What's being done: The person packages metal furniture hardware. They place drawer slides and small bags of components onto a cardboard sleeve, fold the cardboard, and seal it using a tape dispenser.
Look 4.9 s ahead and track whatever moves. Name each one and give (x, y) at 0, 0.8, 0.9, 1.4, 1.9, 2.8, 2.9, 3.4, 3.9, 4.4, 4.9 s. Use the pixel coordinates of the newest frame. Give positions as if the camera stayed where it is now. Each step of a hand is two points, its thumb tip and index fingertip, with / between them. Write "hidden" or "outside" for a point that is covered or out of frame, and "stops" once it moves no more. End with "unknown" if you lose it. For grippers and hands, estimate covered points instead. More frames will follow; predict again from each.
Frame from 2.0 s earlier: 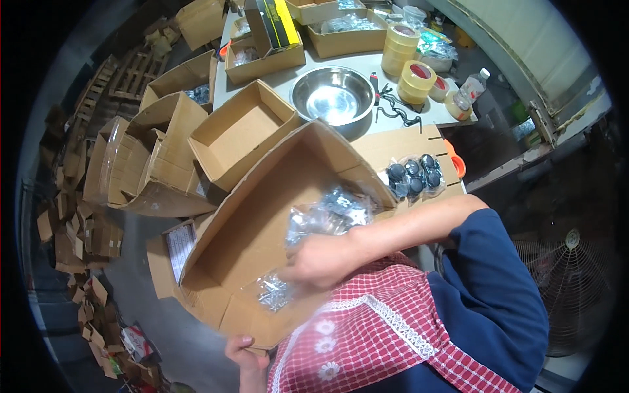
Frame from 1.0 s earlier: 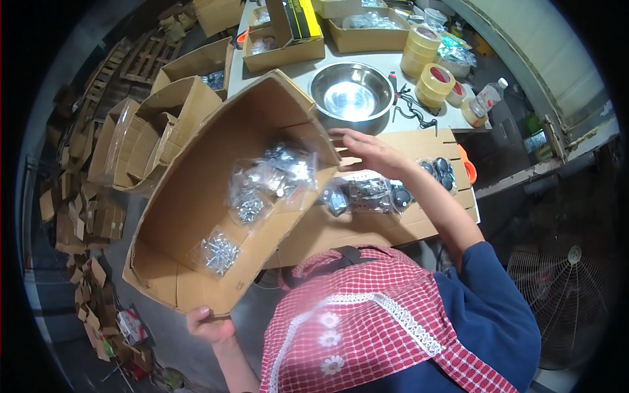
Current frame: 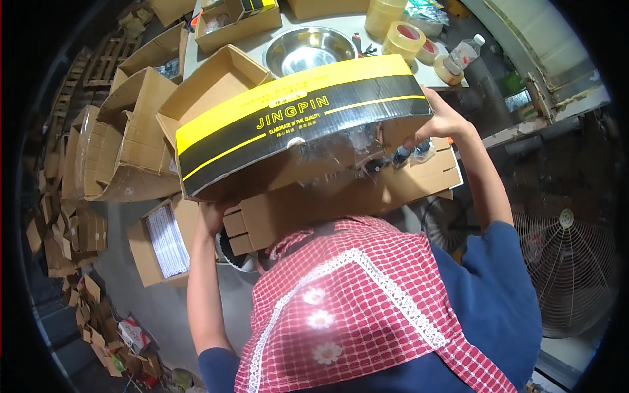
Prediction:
yellow and black cardboard box: (303, 133) (309, 129) (308, 129) (304, 98) (304, 68) (189, 71) stops
clear bag of silver screws: (272, 196) (272, 196) (272, 196) (272, 196) (272, 196) (272, 196) (272, 196) (278, 200) (263, 183) (254, 177) (261, 179)
clear bag of fittings with red piece: (305, 176) (305, 176) (305, 176) (305, 176) (305, 176) (305, 176) (305, 176) (305, 176) (305, 176) (277, 173) (306, 173)
clear bag of metal hinges: (347, 178) (347, 178) (347, 178) (347, 178) (347, 178) (347, 178) (347, 178) (347, 181) (333, 174) (336, 161) (336, 161)
clear bag of wooden dowels: hidden hidden hidden hidden hidden (374, 147) (370, 147) (383, 158) stops
left hand: (236, 202)/(229, 180) (242, 190)/(242, 178) (244, 189)/(242, 175) (236, 180)/(226, 156) (238, 163)/(216, 141) (156, 143)/(164, 142) (186, 164)/(184, 156) (278, 204)/(265, 196) (268, 191)/(253, 179) (267, 196)/(247, 182) (308, 217)/(303, 199)
right hand: (413, 147)/(391, 89) (417, 138)/(397, 82) (419, 136)/(400, 80) (428, 103)/(406, 50) (436, 42)/outside (379, 110)/(369, 93) (382, 148)/(374, 131) (358, 195)/(374, 184) (347, 175)/(352, 174) (270, 183)/(277, 172) (361, 212)/(371, 187)

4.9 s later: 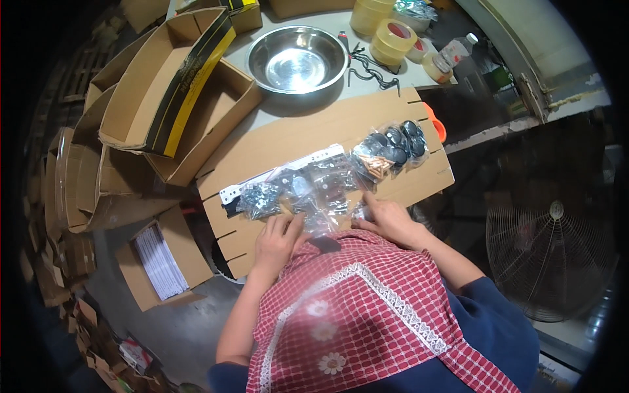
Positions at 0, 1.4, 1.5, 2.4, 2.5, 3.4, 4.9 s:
clear bag of metal hinges: (332, 182) (319, 177) (319, 178) (332, 172) stops
small clear bag of hardware: (319, 224) (319, 224) (319, 224) (319, 224) (319, 224) (298, 225) (310, 234)
left hand: (304, 233)/(298, 215) (274, 181)/(274, 169) (273, 184)/(273, 170) (292, 235)/(279, 218) (289, 236)/(278, 222) (290, 230)/(285, 220) (309, 240)/(300, 227)
right hand: (357, 222)/(365, 195) (337, 190)/(328, 177) (339, 189)/(331, 176) (352, 212)/(340, 199) (350, 214)/(341, 199) (345, 217)/(336, 206) (370, 192)/(366, 169)

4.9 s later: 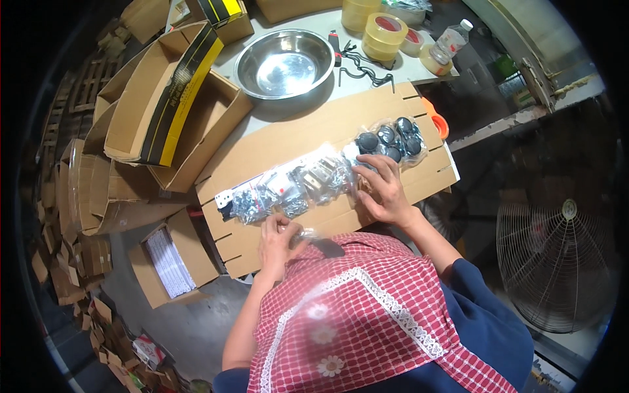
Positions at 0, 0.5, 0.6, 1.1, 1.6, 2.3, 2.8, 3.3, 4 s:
bunch of black cords: (364, 67) (364, 67) (364, 67) (364, 67) (364, 67) (358, 65) (362, 72) (376, 143) (373, 154)
small clear bag of hardware: (303, 236) (282, 197) (285, 175) (301, 166) hidden hidden hidden hidden hidden
clear bag of wooden dowels: (366, 177) (360, 187) (357, 187) (357, 184) (360, 174) (363, 160) stops
left hand: (305, 241)/(297, 228) (290, 201)/(284, 190) (290, 180)/(285, 168) (307, 176)/(296, 148) (299, 164)/(288, 144) (261, 169)/(256, 154) (229, 211)/(212, 196) (296, 163)/(289, 144) (299, 168)/(297, 152)
right hand: (364, 193)/(357, 169) (362, 203)/(356, 180) (360, 202)/(354, 180) (355, 199)/(347, 184) (350, 153)/(339, 138) (370, 79)/(375, 72) (379, 80)/(380, 78) (385, 150)/(369, 157) (384, 157)/(372, 153)

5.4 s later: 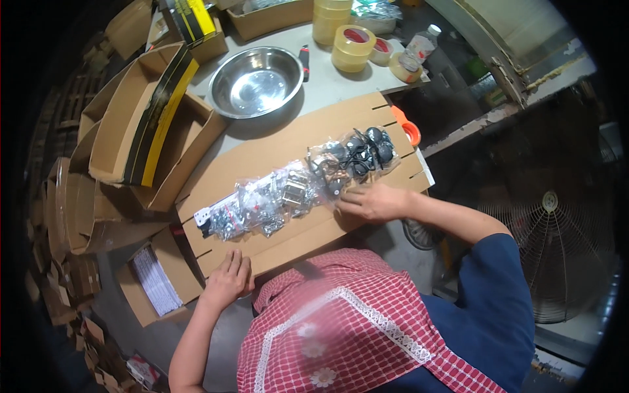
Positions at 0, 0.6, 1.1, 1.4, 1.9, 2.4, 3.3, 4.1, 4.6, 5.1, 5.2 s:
slotted cardboard sleeve: (300, 192) (301, 202) (306, 204) (304, 200) (290, 202) (296, 205) (315, 199) (312, 205) (322, 200) (327, 196) (329, 198)
left hand: (250, 277)/(245, 256) (248, 274)/(247, 273) (219, 192)/(214, 176) (224, 202)/(227, 190) (226, 203)/(231, 187) (230, 229)/(242, 202) (268, 255)/(263, 227) (288, 250)/(260, 204) (291, 242)/(258, 199) (310, 227)/(290, 181) (311, 231)/(293, 181)
right hand: (358, 215)/(342, 202) (358, 227)/(358, 222) (354, 229)/(357, 224) (303, 220)/(293, 213) (249, 212)/(249, 200) (341, 167)/(329, 154) (363, 214)/(342, 183) (363, 206)/(322, 166) (381, 195)/(368, 142) (372, 195)/(349, 151) (373, 198)/(348, 154)

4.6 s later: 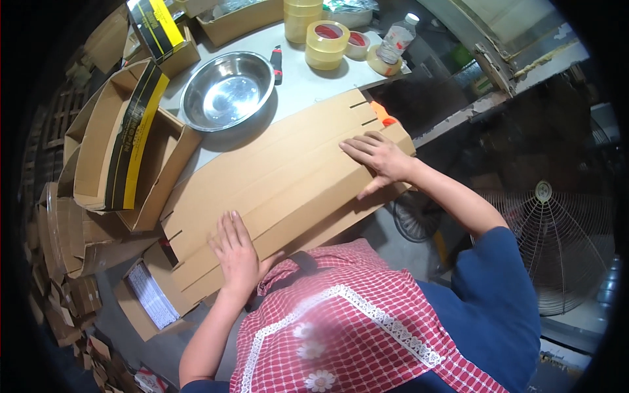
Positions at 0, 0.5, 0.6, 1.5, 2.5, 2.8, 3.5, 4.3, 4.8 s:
slotted cardboard sleeve: (300, 209) (304, 204) (305, 206) (307, 214) (314, 206) (302, 208) (287, 227) (299, 214) (276, 222)
orange and blue tape dispenser: (383, 114) (383, 114) (383, 114) (383, 114) (396, 133) (443, 122) (329, 142) (370, 226) (339, 258)
left hand: (275, 251)/(236, 212) (292, 236)/(267, 191) (294, 239)/(270, 191) (301, 235)/(292, 197) (307, 233)/(303, 197) (312, 230)/(308, 196) (326, 227)/(316, 192) (350, 204)/(329, 164) (282, 254)/(252, 217)
right hand: (362, 197)/(345, 143) (353, 197)/(326, 153) (355, 200)/(324, 157) (336, 216)/(310, 188) (391, 148)/(392, 140) (444, 135)/(448, 115) (320, 135)/(330, 132) (369, 232)/(363, 205) (341, 263)/(344, 222)

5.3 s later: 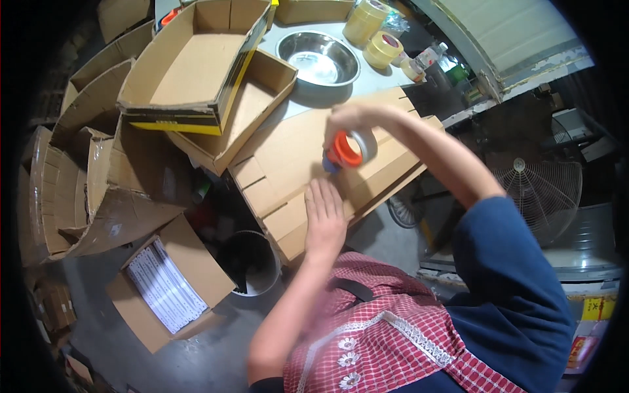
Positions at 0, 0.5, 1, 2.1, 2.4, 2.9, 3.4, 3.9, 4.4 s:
slotted cardboard sleeve: (354, 185) (354, 183) (360, 173) (364, 168) (359, 163) (368, 169) (338, 194) (328, 190) (334, 189)
orange and blue tape dispenser: (347, 149) (404, 243) (376, 224) (415, 108) (381, 102) (377, 96) stops
left hand: (341, 214)/(327, 186) (345, 215)/(320, 181) (351, 206)/(337, 160) (345, 203)/(335, 152) (332, 208)/(322, 159) (288, 248)/(253, 243) (300, 227)/(276, 233) (283, 232)/(283, 234) (281, 241)/(274, 249)
right hand: (324, 148)/(330, 145) (405, 252)/(395, 220) (375, 228)/(360, 214) (411, 115)/(408, 90) (385, 113)/(376, 100) (357, 176)/(340, 153) (286, 216)/(252, 211) (272, 212)/(251, 207) (318, 227)/(283, 220)

